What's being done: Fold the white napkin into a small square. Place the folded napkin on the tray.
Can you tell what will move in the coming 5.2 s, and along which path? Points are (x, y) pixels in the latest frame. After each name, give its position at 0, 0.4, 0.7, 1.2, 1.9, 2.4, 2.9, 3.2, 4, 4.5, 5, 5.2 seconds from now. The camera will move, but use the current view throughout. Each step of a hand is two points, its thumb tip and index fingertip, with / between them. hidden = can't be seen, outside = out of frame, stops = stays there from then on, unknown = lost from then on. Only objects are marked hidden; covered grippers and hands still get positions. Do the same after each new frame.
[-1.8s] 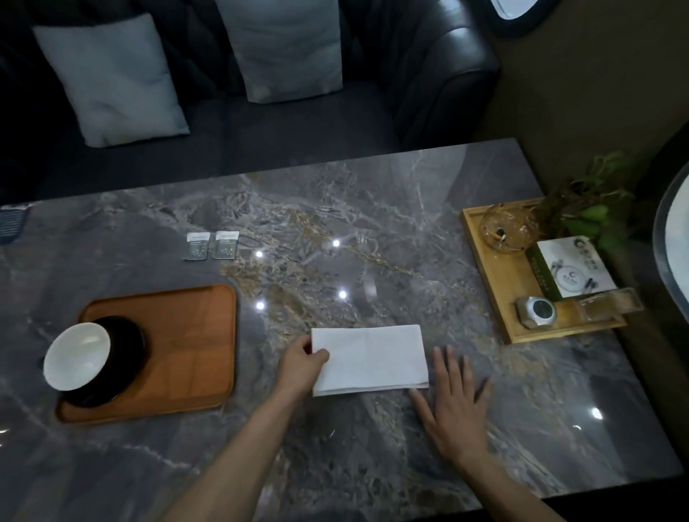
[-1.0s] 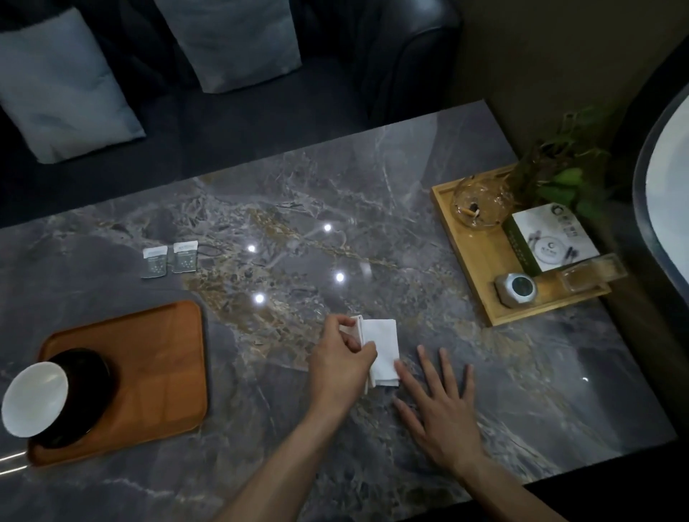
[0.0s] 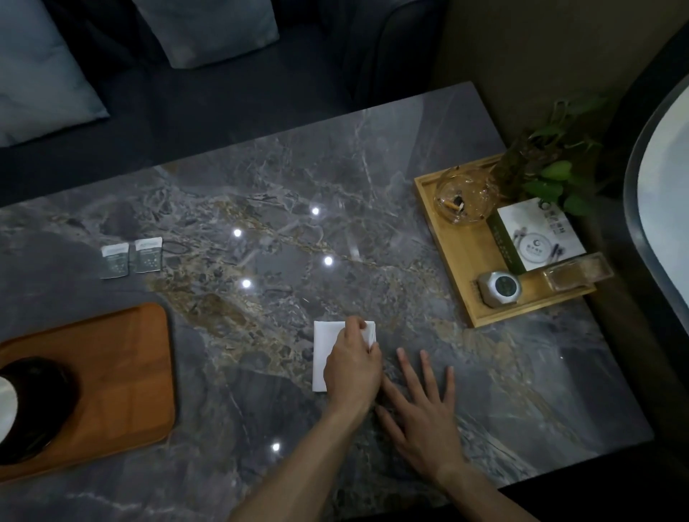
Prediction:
white paper napkin: (340, 355) (343, 358) (344, 357) (351, 353) (341, 356) (346, 388) (328, 410) (314, 430) (131, 440) (116, 413) (138, 404) (140, 402)
left hand: (375, 340)/(366, 327) (328, 344)/(331, 334) (338, 349)/(334, 318) (348, 353)/(334, 317) (330, 370)/(304, 343) (328, 400)/(322, 393) (301, 451)/(289, 405) (282, 490)/(267, 432) (95, 465)/(80, 444) (84, 446)/(81, 412) (112, 429)/(107, 398) (118, 423)/(108, 394)
right hand: (382, 407)/(381, 366) (379, 368)/(378, 334) (348, 357)/(349, 322) (352, 358)/(356, 319) (346, 356)/(344, 314) (343, 383)/(344, 366) (327, 392)/(323, 368) (320, 399)/(313, 389) (165, 456)/(142, 412) (138, 426)/(138, 394) (149, 415)/(162, 382) (153, 409)/(167, 375)

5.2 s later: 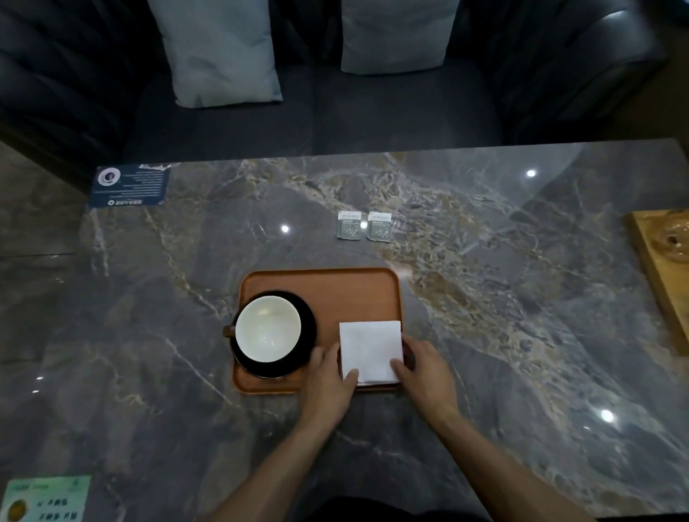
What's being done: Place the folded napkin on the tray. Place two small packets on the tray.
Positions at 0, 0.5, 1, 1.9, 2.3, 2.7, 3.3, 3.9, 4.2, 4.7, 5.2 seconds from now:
small clear packet with white label: (349, 225) (349, 225) (349, 225) (349, 225) (349, 225) (349, 225) (348, 227) (342, 237) (341, 258) (354, 290) (356, 289)
small clear packet with white label: (379, 226) (379, 226) (379, 226) (379, 226) (379, 226) (379, 226) (381, 229) (396, 244) (395, 256) (384, 292) (379, 290)
left hand: (356, 365)/(339, 339) (355, 372)/(344, 343) (350, 370)/(343, 343) (354, 361)/(349, 351) (335, 252)/(329, 245) (337, 236)/(333, 220) (345, 231)/(343, 216) (336, 238)/(333, 228) (334, 254)/(336, 246) (343, 283)/(351, 279) (351, 279)/(348, 270)
right hand: (393, 360)/(398, 333) (397, 371)/(405, 340) (399, 371)/(406, 340) (406, 358)/(407, 347) (407, 259)/(408, 252) (392, 228)/(396, 224) (381, 234)/(386, 216) (399, 244)/(401, 237) (395, 256)/(396, 247) (389, 285)/(385, 279) (380, 291)/(384, 271)

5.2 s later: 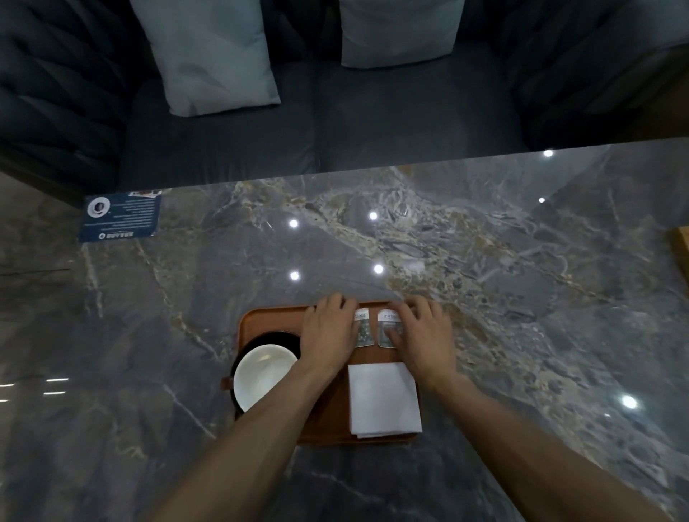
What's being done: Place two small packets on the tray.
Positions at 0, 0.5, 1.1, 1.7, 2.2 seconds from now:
left hand: (357, 318)/(354, 306) (363, 334)/(357, 309) stops
right hand: (389, 329)/(394, 305) (384, 348)/(391, 319) (388, 343)/(390, 320) stops

